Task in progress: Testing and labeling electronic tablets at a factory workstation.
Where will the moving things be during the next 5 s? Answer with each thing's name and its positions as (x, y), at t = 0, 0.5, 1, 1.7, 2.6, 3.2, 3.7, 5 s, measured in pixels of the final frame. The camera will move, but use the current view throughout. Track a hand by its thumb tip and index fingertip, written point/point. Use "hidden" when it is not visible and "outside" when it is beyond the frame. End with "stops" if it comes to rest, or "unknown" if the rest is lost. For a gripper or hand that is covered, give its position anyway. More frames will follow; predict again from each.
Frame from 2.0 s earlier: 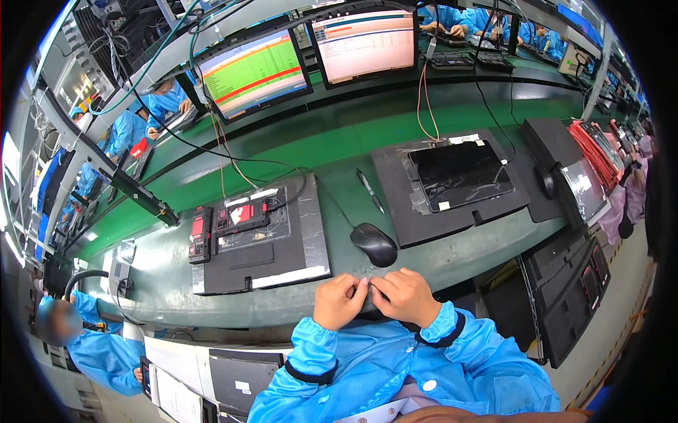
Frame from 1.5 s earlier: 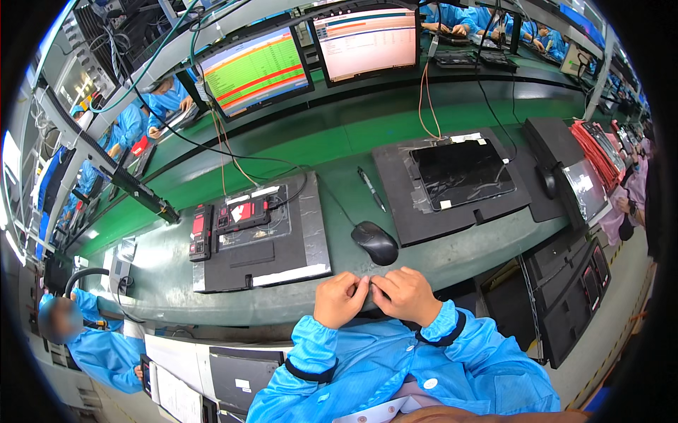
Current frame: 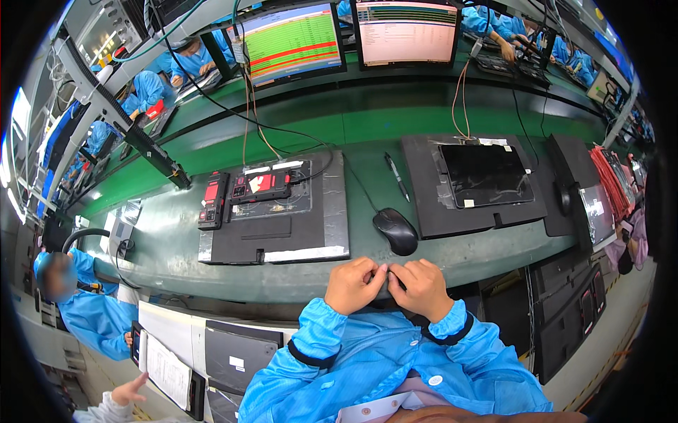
black USB cable: (325, 166) (325, 166) (325, 166) (325, 166) (325, 166) (310, 181) (302, 179) (296, 177)
left hand: (384, 267)/(373, 273) (386, 268)/(376, 274) (386, 267)/(376, 274) (386, 271)/(376, 275) (339, 268)/(338, 252) (271, 206)/(264, 174) (268, 208)/(271, 172) (266, 207)/(270, 166)
right hand: (391, 276)/(394, 272) (393, 275)/(395, 272) (393, 276)/(394, 271) (391, 275)/(391, 271) (383, 246)/(378, 226) (306, 191)/(307, 178) (301, 189)/(301, 180) (295, 185)/(298, 177)

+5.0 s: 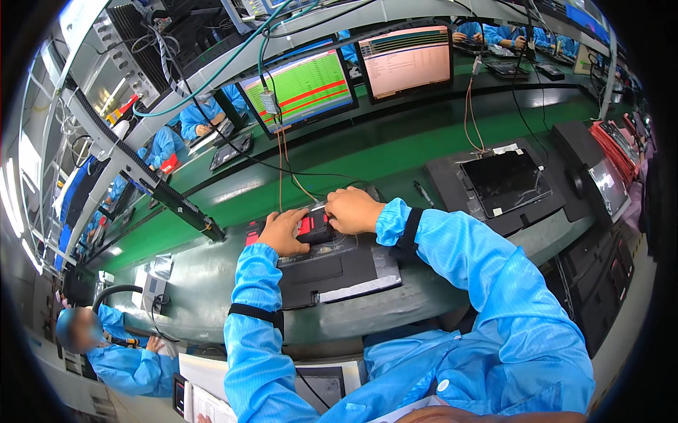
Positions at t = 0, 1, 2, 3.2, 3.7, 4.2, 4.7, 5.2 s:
black and red rugged handheld device: (304, 227) (307, 226) (216, 258) (222, 291) stops
black and red rugged handheld device: (253, 237) (253, 237) (253, 237) (254, 246) (254, 244) (251, 243) (243, 244) (309, 263)
black USB cable: (332, 217) (334, 218) (381, 213) (381, 213) (381, 213) (381, 213) (378, 210) (349, 245)
left hand: (307, 250)/(304, 210) (312, 246)/(304, 213) (231, 262)/(206, 251) (264, 247)/(242, 247) (262, 247)/(240, 245) (263, 241)/(236, 241) (259, 249)/(227, 241) (312, 277)/(293, 239)
right hand: (333, 224)/(334, 216) (341, 227)/(341, 216) (415, 239)/(415, 209) (425, 254)/(421, 235) (423, 255)/(421, 236) (405, 256)/(395, 231) (381, 234)/(373, 223) (358, 248)/(350, 238)

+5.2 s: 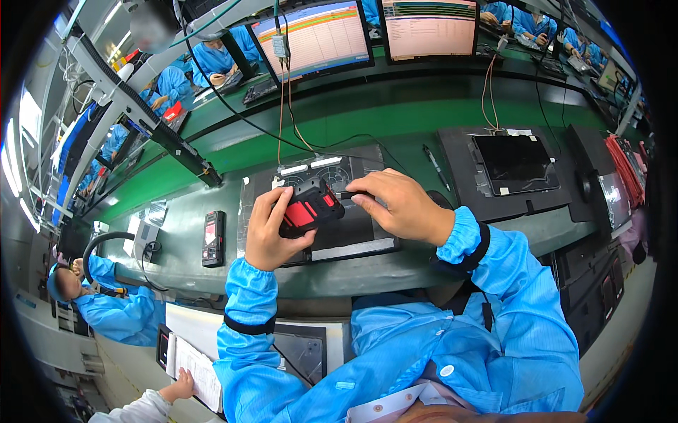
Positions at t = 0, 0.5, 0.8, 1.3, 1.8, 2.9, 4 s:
black and red rugged handheld device: (305, 211) (315, 217) (317, 199) (312, 186) (304, 179) stops
black USB cable: (350, 195) (353, 203) (373, 153) (364, 153) stops
left hand: (307, 230)/(292, 186) (315, 235)/(309, 189) (316, 220)/(316, 176) (295, 211)/(255, 189) (293, 208)/(270, 188) (347, 274)/(317, 241) (389, 253)/(363, 223)
right hand: (358, 202)/(351, 190) (362, 208)/(354, 201) (345, 209)/(338, 183) (339, 201)/(340, 181) (331, 195)/(333, 173) (429, 268)/(425, 247) (459, 256)/(460, 251)

